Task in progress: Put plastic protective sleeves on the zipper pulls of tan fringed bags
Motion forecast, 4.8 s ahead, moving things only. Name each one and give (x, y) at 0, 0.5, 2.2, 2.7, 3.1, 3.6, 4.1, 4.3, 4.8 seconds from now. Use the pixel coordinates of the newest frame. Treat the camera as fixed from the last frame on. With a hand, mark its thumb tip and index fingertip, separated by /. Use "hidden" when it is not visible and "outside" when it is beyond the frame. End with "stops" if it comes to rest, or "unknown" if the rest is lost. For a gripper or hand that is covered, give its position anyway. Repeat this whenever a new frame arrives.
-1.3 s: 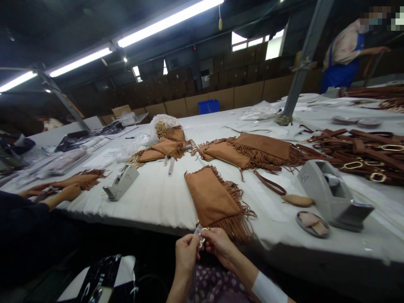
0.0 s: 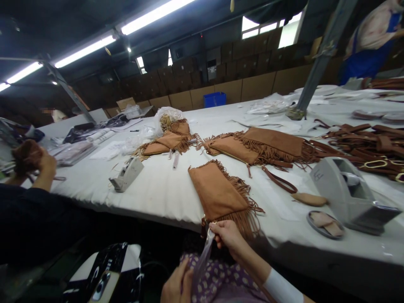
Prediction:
long clear plastic strap sleeve: (202, 259) (211, 273) (205, 262) (214, 240) (213, 249) (214, 249) (217, 262) (215, 273) (215, 275)
piece of clear tape: hidden hidden outside (214, 237) (206, 236) stops
left hand: (192, 265)/(192, 256) (212, 235)/(213, 245) (210, 239)/(211, 253) (207, 240)/(212, 249) (205, 242)/(212, 250) (205, 242)/(204, 231) (206, 234)/(210, 238) stops
right hand: (209, 224)/(212, 235) (207, 224)/(212, 239) outside (217, 240)/(223, 250) (206, 233)/(216, 248) (204, 232)/(216, 245) (207, 236)/(214, 245) (209, 234)/(216, 229) (219, 233)/(222, 224)

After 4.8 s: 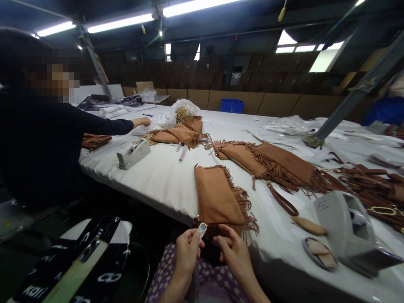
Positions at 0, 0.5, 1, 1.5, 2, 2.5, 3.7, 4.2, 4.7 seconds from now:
tan fringed bag: (218, 197) (217, 198) (217, 197) (217, 197) (201, 190) stops
long clear plastic strap sleeve: (195, 270) (196, 271) (204, 270) (220, 247) stops
left hand: (202, 228)/(204, 236) (205, 234)/(205, 244) (202, 232)/(197, 226) (198, 232)/(201, 241) (206, 232)/(206, 244) (209, 225)/(212, 218) (226, 201)/(226, 207) (232, 200)/(233, 206) (233, 201)/(233, 207)
right hand: (215, 233)/(217, 225) (207, 234)/(212, 216) (211, 230)/(209, 214) (225, 224)/(224, 212) (227, 209)/(217, 200) (216, 225)/(211, 224) (331, 259)/(316, 254) (317, 239)/(314, 247) (300, 233)/(298, 232)

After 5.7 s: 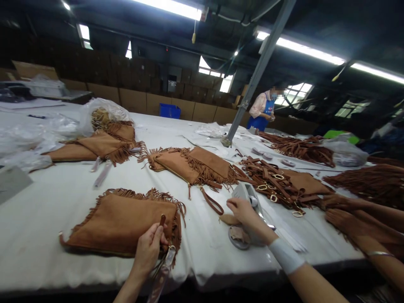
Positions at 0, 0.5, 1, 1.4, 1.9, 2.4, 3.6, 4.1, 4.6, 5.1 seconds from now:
small clear plastic sleeve: hidden (218, 197) (196, 205) (168, 217) (169, 232) (165, 236) (170, 216) (171, 223) (153, 255) (140, 294)
left hand: (162, 225)/(166, 230) (163, 225)/(167, 229) (163, 224)/(164, 224) (164, 227)/(167, 224) (162, 232)/(166, 231) (159, 228)/(162, 229) (164, 230)/(167, 234) (160, 254)/(165, 241) (137, 268)/(141, 264) (144, 289)/outside

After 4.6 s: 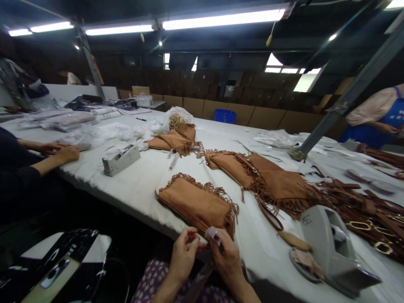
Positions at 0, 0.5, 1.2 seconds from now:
small clear plastic sleeve: (212, 234) (202, 256) (201, 262)
left hand: (202, 236)/(202, 236) (206, 253)/(206, 272) (209, 244)/(206, 256)
right hand: (212, 237)/(208, 234) (215, 245)/(210, 231) (214, 246)/(208, 236)

